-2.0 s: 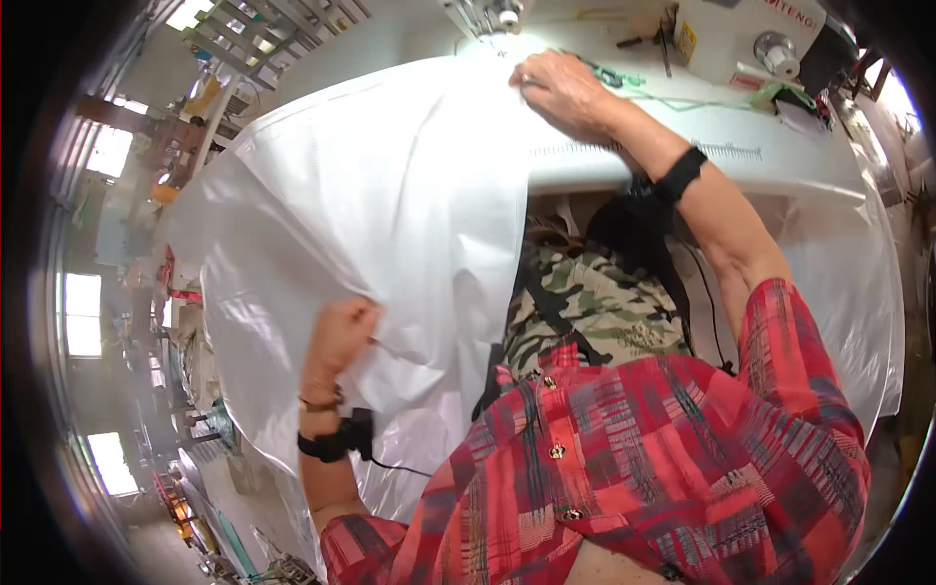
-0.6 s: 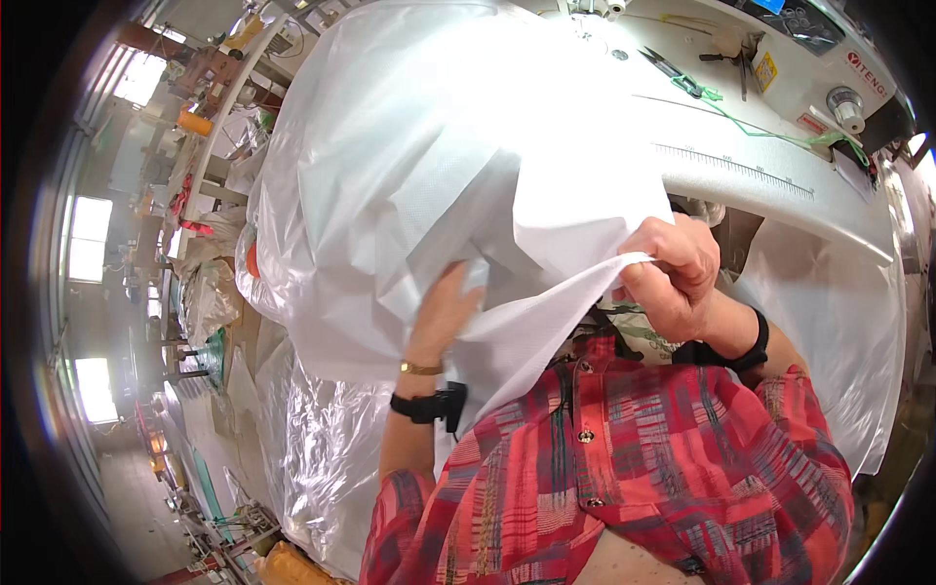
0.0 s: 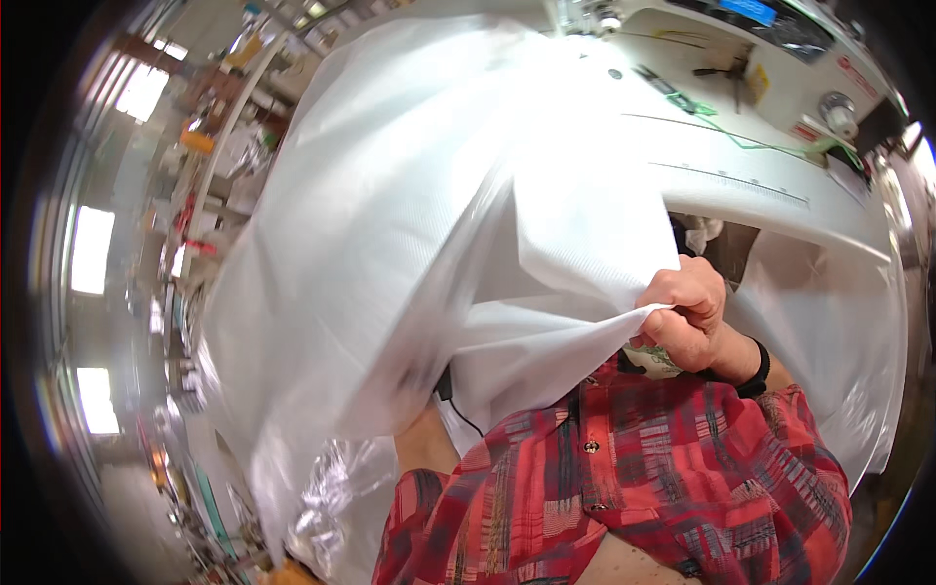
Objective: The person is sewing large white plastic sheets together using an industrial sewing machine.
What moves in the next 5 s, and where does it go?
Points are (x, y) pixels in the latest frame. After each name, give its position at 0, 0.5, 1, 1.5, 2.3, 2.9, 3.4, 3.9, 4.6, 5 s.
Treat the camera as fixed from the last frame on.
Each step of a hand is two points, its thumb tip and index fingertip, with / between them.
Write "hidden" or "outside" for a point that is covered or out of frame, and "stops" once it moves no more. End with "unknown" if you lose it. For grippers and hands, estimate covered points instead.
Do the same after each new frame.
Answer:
large white woven plastic sheet: (409, 212) (359, 195) (411, 188) (399, 188) (410, 182) (410, 182) (410, 182) (410, 182) (401, 168) (406, 125)
clear plastic liner sheet: (351, 358) (210, 327) (437, 299) (457, 275) (510, 275) (487, 300) (512, 297) (514, 285) (500, 286) (501, 278)
left hand: (343, 296)/(343, 290) (360, 342)/(387, 333) (538, 350)/(551, 323) (496, 315)/(445, 273) (491, 281)/(483, 260) (508, 284)/(501, 289) (511, 288)/(500, 296) (489, 280)/(479, 289) (408, 228)/(409, 185) (386, 212)/(394, 206)
right hand: (640, 318)/(645, 330) (586, 319)/(581, 319) (558, 303)/(545, 275) (548, 177)/(540, 164) (569, 282)/(551, 289) (602, 269)/(602, 280) (596, 246)/(585, 249) (627, 256)/(624, 216) (612, 320)/(617, 312) (594, 333)/(595, 325)

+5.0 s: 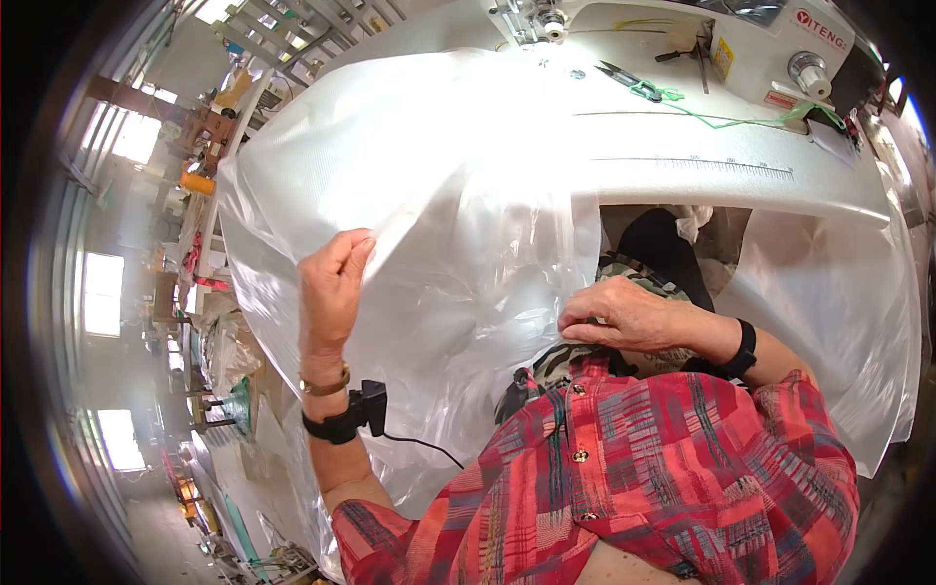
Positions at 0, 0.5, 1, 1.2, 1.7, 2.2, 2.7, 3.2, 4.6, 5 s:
large white woven plastic sheet: (358, 168) (407, 223) (410, 222) (410, 226) (412, 223) (412, 240) (408, 244) (381, 218) (376, 259) (373, 257)
clear plastic liner sheet: (475, 292) (537, 260) (535, 255) (535, 258) (533, 257) (508, 374) (501, 387) (433, 393) (387, 399) (396, 400)
left hand: (360, 244)/(367, 237) (513, 317)/(506, 328) (507, 309)/(518, 300) (504, 292)/(511, 294) (504, 286)/(506, 286) (543, 288)/(540, 297) (544, 287)/(540, 293) (469, 261)/(451, 275) (491, 293)/(485, 300) (495, 295)/(492, 290)
right hand: (569, 336)/(572, 328) (529, 352)/(541, 334) (525, 366)/(529, 355) (526, 371)/(529, 360) (511, 339)/(508, 330) (578, 268)/(576, 271) (551, 326)/(565, 316) (452, 279)/(450, 269) (541, 102)/(529, 100) (534, 96)/(534, 93)

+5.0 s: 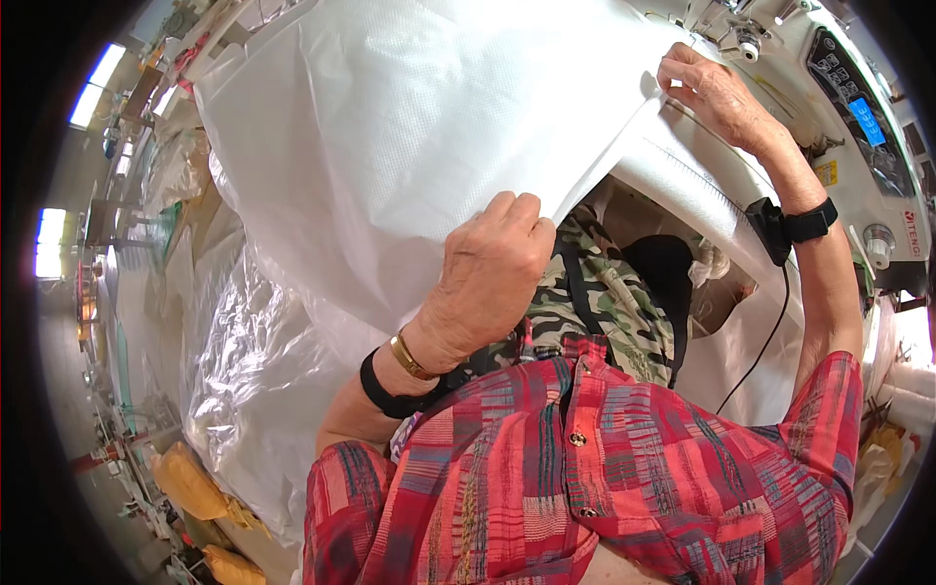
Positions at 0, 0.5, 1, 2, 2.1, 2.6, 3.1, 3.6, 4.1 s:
large white woven plastic sheet: (424, 124) (428, 136) (425, 142) (444, 128) (451, 131) (460, 113) (461, 101) (458, 78) (466, 69)
clear plastic liner sheet: (351, 307) (349, 305) (343, 304) (347, 291) (342, 291) (358, 279) (343, 261) (336, 225) (337, 228)
left hand: (533, 243)/(536, 237) (523, 250)/(558, 204) (554, 230)/(550, 200) (590, 269)/(608, 240) (591, 271)/(610, 243) (595, 265)/(613, 242) (606, 198)/(617, 183) (659, 116)/(654, 119) (637, 119)/(639, 83)
right hand: (672, 84)/(674, 82) (665, 84)/(668, 84) (674, 94)/(667, 86) (666, 86)/(678, 68) (667, 97)/(683, 82) (669, 101)/(684, 99) (671, 92)/(676, 88) stops

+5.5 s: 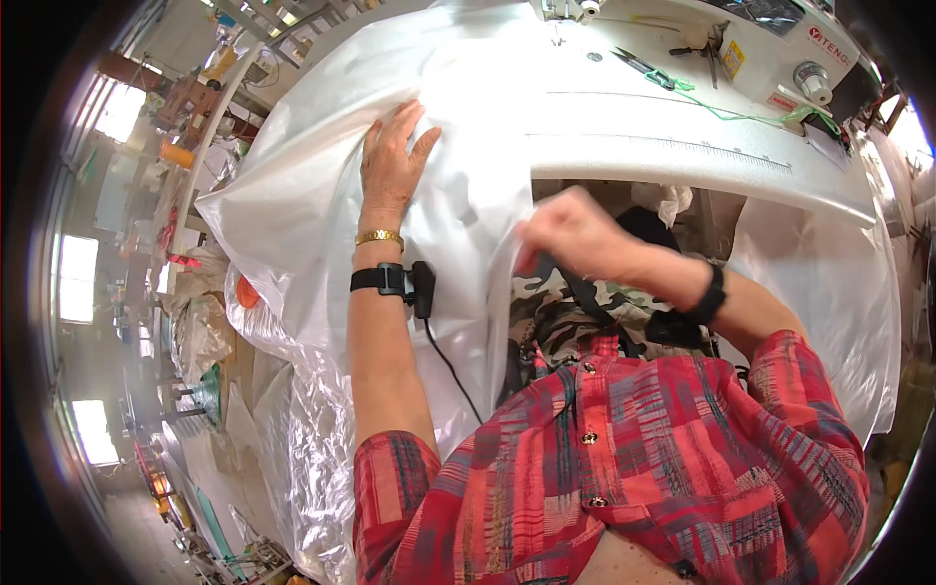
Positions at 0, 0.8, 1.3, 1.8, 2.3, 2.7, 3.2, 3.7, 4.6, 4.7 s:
large white woven plastic sheet: (388, 190) (439, 198) (419, 201) (444, 201) (430, 197) (425, 217) (414, 244) (423, 237) (418, 259) (419, 256)
clear plastic liner sheet: (329, 336) (489, 295) (457, 337) (432, 413) (421, 389) (457, 398) (515, 376) (510, 364) (497, 405) (497, 403)
left hand: (438, 132)/(418, 109) (499, 248)/(464, 171) (385, 280)/(352, 249) (386, 211)/(379, 159) (419, 262)/(418, 261) (454, 318)/(444, 319) (527, 321)/(521, 322) (497, 321)/(496, 301) (498, 332)/(492, 327) (499, 335)/(494, 330)
right hand: (526, 226)/(532, 261) (569, 207)/(570, 195) (495, 263)/(503, 254) (382, 373)/(360, 364) (416, 308)/(386, 300) (530, 446)/(517, 436) (556, 264)/(557, 246) (543, 320)/(536, 320) (526, 357)/(532, 354) (527, 358)/(533, 356)

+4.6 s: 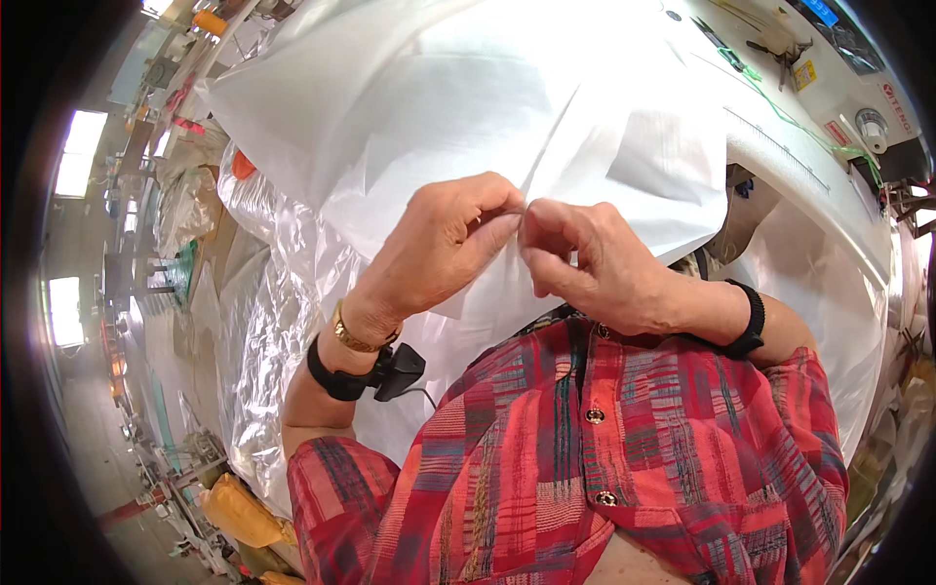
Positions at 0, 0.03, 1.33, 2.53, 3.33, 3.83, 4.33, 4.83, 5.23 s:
large white woven plastic sheet: (453, 117) (455, 116) (444, 148) (453, 127) (421, 166) (409, 167) (416, 140) (413, 61) (411, 109)
clear plastic liner sheet: (490, 300) (490, 298) (489, 313) (421, 272) (399, 392) (394, 382) (402, 385) (406, 375) (337, 309)
left hand: (514, 218)/(509, 212) (514, 223)/(510, 217) (486, 295)/(480, 299) (382, 223)/(376, 232) (480, 301)/(474, 302) (479, 310)/(494, 306) (435, 274)/(432, 276) (417, 231)/(429, 224) (456, 295)/(458, 298)
right hand: (537, 254)/(543, 255) (537, 256)/(544, 257) (483, 403)/(485, 382) (564, 291)/(567, 278) (452, 456)/(460, 434) (437, 458)/(450, 426) (466, 364)/(438, 344) (456, 159)/(449, 122) (484, 237)/(466, 216)

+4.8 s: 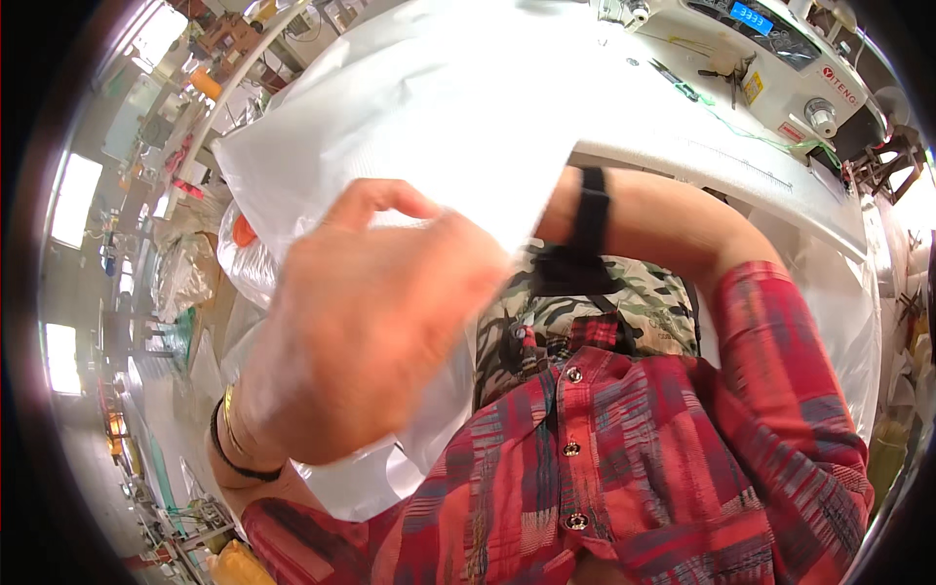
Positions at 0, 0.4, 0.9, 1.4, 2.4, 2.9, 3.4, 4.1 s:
large white woven plastic sheet: (417, 132) (410, 176) (407, 217) (417, 229) (409, 246) (412, 249) (417, 246) (417, 239)
clear plastic liner sheet: (431, 409) (355, 362) (380, 370) (389, 370) (407, 365) (401, 364) stops
left hand: (450, 262)/(459, 256) (467, 340)/(469, 343) (468, 340)/(466, 334) (495, 347)/(486, 348) (484, 378)/(461, 377) (439, 390)/(419, 382) (476, 352)/(456, 320) (489, 340)/(473, 328)
right hand: (455, 218)/(445, 185) (485, 288)/(466, 271) (539, 316)/(533, 298) (554, 327)/(535, 318) (487, 336)/(489, 324) (490, 335)/(489, 324) (495, 341)/(484, 325) (494, 321)/(494, 305)

